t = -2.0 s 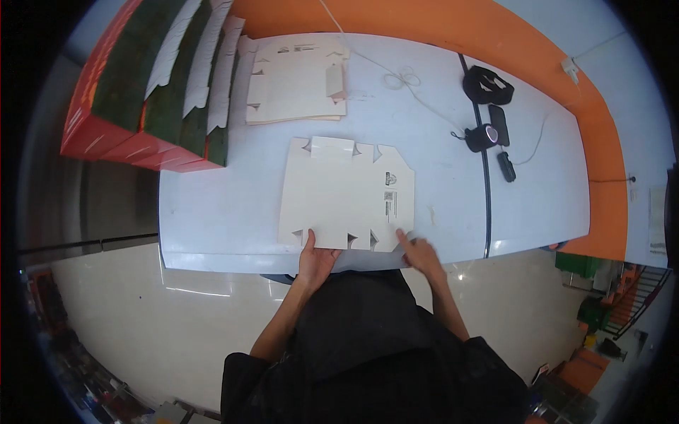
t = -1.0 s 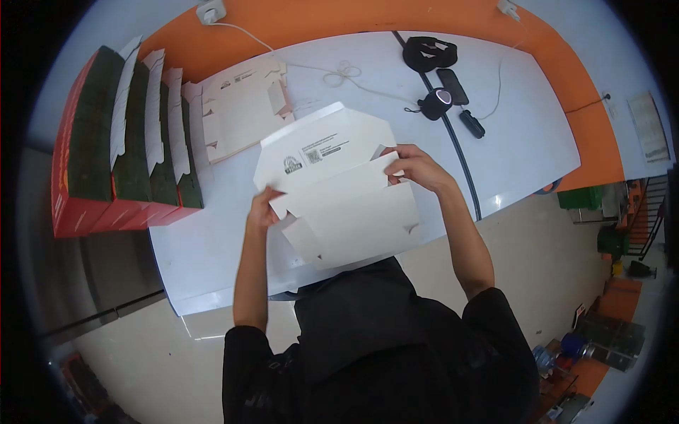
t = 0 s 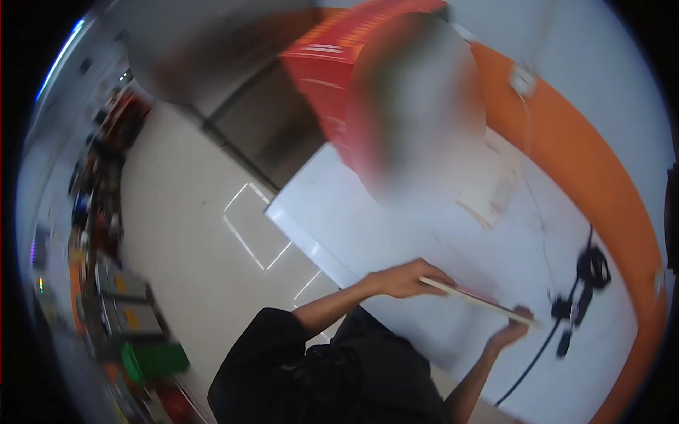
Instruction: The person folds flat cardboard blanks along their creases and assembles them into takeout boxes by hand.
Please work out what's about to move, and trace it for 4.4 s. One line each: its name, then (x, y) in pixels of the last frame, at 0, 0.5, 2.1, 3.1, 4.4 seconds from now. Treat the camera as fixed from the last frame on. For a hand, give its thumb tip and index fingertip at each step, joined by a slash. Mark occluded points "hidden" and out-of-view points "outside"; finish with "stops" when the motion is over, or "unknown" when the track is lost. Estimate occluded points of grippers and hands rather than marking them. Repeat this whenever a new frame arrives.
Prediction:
white cardboard box blank bundle: (480, 301) (458, 285) (449, 285) (453, 292) (437, 293)
left hand: (443, 294)/(453, 284) (433, 266)/(440, 268) (426, 281)/(429, 272) (431, 272)/(430, 271) (430, 275)/(420, 271)
right hand: (523, 315)/(516, 311) (498, 286)/(502, 274) (483, 275)/(493, 266) (486, 283)/(491, 274) (582, 302)/(592, 296)

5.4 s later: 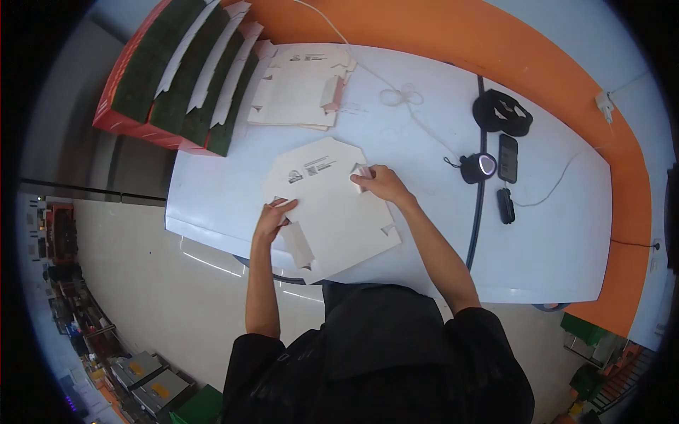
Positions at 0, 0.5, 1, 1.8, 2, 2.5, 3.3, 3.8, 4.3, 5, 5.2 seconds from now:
white cardboard box blank bundle: (329, 209) (290, 198) (263, 211) (292, 191) (302, 206) (302, 209) (304, 172) (317, 170) (320, 209) (328, 205) (324, 204)
left hand: (298, 202)/(297, 204) (262, 200)/(261, 195) (241, 196)/(239, 197) (264, 197)/(266, 199) (270, 195)/(273, 198) (250, 201)/(266, 203) (269, 216)/(263, 209) (282, 209)/(281, 205) (299, 232)/(299, 230) (312, 258)/(313, 244) (318, 260)/(316, 246)
right hand: (353, 184)/(364, 177) (322, 195)/(320, 190) (275, 226)/(276, 216) (330, 177)/(340, 173) (347, 193)/(369, 176) (343, 219)/(365, 203) (346, 196)/(349, 187) (353, 196)/(364, 178) (368, 222)/(364, 219) (376, 234)/(382, 228) (374, 235)/(382, 230)

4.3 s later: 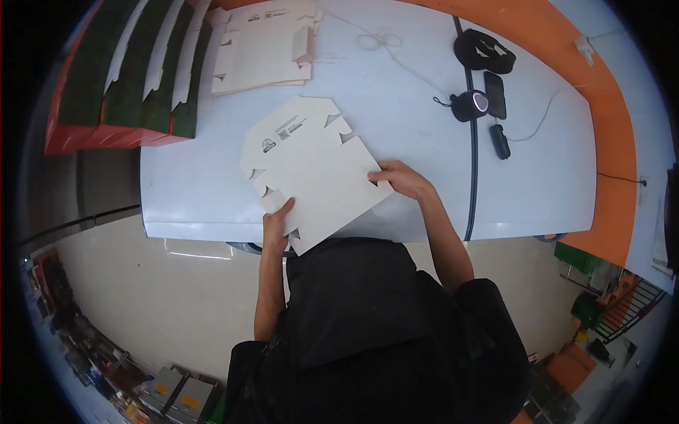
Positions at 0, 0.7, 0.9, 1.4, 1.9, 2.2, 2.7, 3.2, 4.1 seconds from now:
white cardboard box blank bundle: (312, 170) (320, 164) (315, 164) (313, 163) (318, 166) (317, 164) (314, 177) (333, 166) (335, 163)
left hand: (293, 200)/(292, 197) (315, 225)/(311, 210) (322, 226)/(314, 211) (319, 224)/(317, 213) (319, 222)/(316, 215) (319, 221)/(317, 214) (292, 233)/(290, 213) (305, 225)/(300, 200) (313, 194)/(310, 182)
right hand: (369, 174)/(362, 172) (379, 186)/(382, 178) (377, 187)/(383, 181) (377, 189)/(381, 183) (352, 208)/(363, 200) (370, 193)/(380, 187) (358, 217)/(349, 213) (380, 230)/(354, 209) (377, 160)/(377, 144)

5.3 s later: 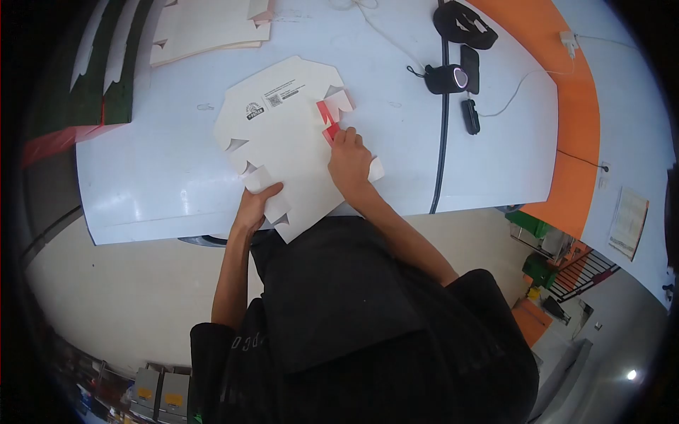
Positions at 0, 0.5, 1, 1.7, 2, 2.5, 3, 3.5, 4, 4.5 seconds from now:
white cardboard box blank bundle: (295, 145) (294, 144) (300, 141) (297, 141) (319, 143) (296, 145) (295, 147) (290, 150) (298, 153) (296, 151)
left hand: (281, 185)/(276, 170) (279, 181)/(274, 168) (268, 177)/(264, 165) (260, 180)/(255, 158) (280, 179)/(276, 159) (261, 192)/(254, 180) (295, 188)/(283, 174) (277, 185)/(273, 172) (276, 182)/(272, 168) (276, 179)/(274, 168)
right hand: (339, 150)/(341, 145) (347, 151)/(355, 143) (355, 148)/(346, 146) (360, 193)/(319, 162) (354, 208)/(323, 166) (361, 161)/(355, 152) (343, 149)/(343, 144) (333, 156)/(337, 147) (352, 147)/(350, 144) (351, 150)/(349, 143)

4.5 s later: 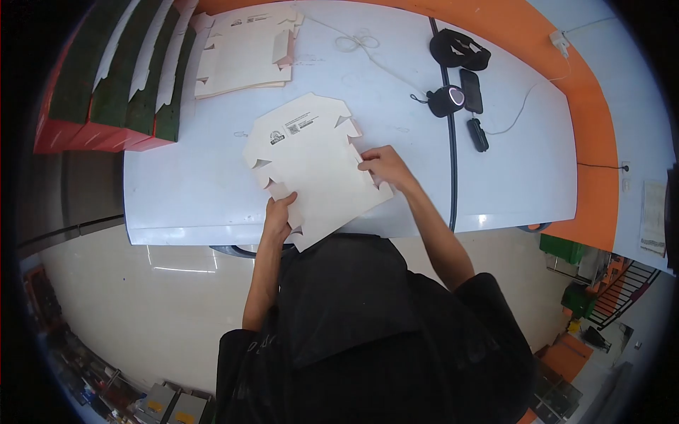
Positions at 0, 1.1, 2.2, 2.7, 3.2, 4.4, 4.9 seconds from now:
white cardboard box blank bundle: (315, 170) (310, 170) (309, 167) (307, 165) (311, 166) (310, 177) (243, 44)
left hand: (297, 193)/(297, 185) (284, 191)/(285, 189) (275, 195)/(277, 198) (273, 203)/(272, 208) (283, 196)/(276, 196) (270, 215)/(256, 180) (188, 87)/(175, 64)
right hand: (362, 168)/(362, 163) (362, 174)/(356, 171) (355, 175)/(360, 177) (358, 170)/(362, 176) (356, 177)/(356, 175) (360, 182)/(364, 164) (295, 58)/(300, 39)

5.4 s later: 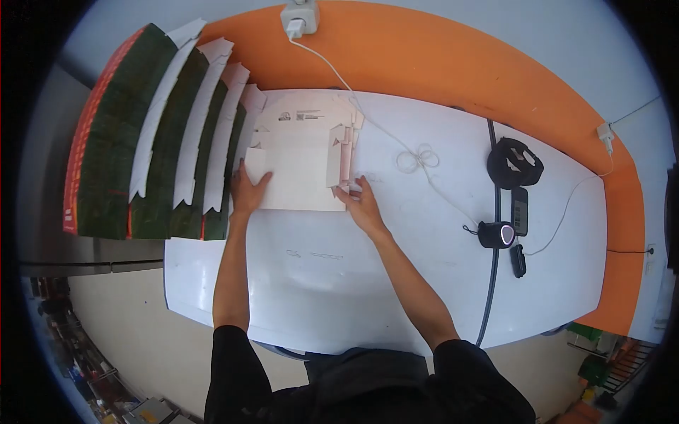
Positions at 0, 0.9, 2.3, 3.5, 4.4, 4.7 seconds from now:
white cardboard box blank bundle: (298, 155) (319, 204) (382, 299) (395, 356) (371, 307) (369, 305)
stack of flat cardboard box blanks: (304, 156) (324, 205) (380, 299) (397, 342) (371, 305) (368, 303)
left hand: (270, 175)/(241, 160) (284, 225)/(282, 221) (335, 306)/(306, 294) (334, 351)/(325, 345) (326, 304)/(316, 299) (317, 308)/(308, 301)
right hand: (337, 190)/(362, 180) (372, 210)/(377, 202) (429, 314)/(434, 306) (438, 340)/(443, 328) (453, 273)/(446, 271) (442, 257)/(435, 258)

